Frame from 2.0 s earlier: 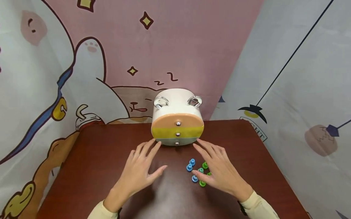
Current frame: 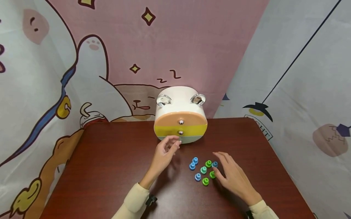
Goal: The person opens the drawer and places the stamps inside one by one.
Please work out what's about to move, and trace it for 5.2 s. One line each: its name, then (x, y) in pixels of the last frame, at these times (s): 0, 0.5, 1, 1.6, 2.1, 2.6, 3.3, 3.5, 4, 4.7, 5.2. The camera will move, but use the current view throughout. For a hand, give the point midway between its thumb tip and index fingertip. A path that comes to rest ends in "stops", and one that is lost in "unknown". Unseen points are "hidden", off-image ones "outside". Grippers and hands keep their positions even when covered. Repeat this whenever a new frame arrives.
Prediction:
left hand: (183, 141) (174, 133) (157, 122) (157, 117) (160, 112) (159, 107) (162, 104) (163, 105) (165, 104) stops
right hand: (217, 161) (217, 162) (212, 158) (204, 150) (198, 145) (190, 138) (188, 132) (187, 130) (185, 127) (184, 124) (184, 123)

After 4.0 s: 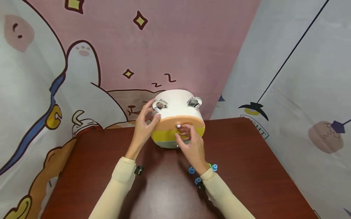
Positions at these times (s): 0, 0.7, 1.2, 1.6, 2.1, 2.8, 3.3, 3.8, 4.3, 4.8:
orange drawer with silver knob: (178, 123) (178, 123) (178, 123) (178, 125) (178, 130) (179, 137) (180, 140) stops
right hand: (182, 131) (182, 128) (181, 127) (182, 130) (183, 135) (183, 144) (183, 149) (186, 150) (193, 153) (204, 160)

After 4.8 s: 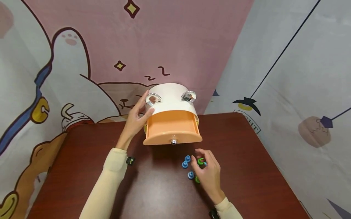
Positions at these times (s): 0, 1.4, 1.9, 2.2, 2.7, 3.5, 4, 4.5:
green stamp: (206, 171) (206, 171) (206, 171) (207, 168) (208, 150) (203, 127) (193, 124) (189, 125)
right hand: (197, 155) (210, 170) (211, 171) (212, 168) (215, 150) (209, 126) (199, 123) (194, 124)

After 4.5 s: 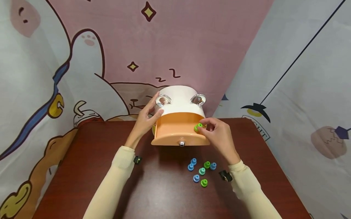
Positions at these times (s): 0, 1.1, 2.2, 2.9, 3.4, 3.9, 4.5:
blue stamp: (213, 166) (213, 166) (213, 166) (213, 166) (213, 166) (214, 165) (222, 144)
right hand: (203, 126) (215, 128) (219, 156) (219, 164) (218, 166) (219, 165) (227, 144)

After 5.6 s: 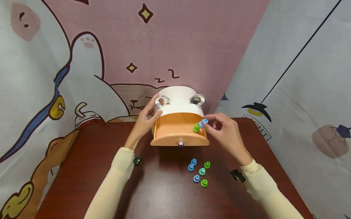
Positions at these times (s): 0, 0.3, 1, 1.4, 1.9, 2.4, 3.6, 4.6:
blue stamp: (203, 123) (194, 124) (188, 127) stops
right hand: (208, 123) (199, 124) (192, 127) (191, 128) (194, 126) (199, 124) (216, 131) (215, 146)

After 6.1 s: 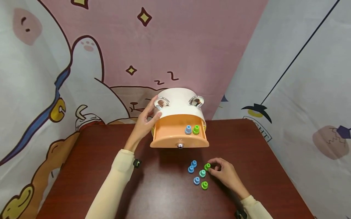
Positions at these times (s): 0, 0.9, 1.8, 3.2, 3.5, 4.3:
green stamp: (207, 167) (209, 158) (214, 135) (184, 126) (182, 126) (176, 128)
right hand: (212, 167) (215, 160) (221, 136) (191, 126) (189, 127) (183, 129)

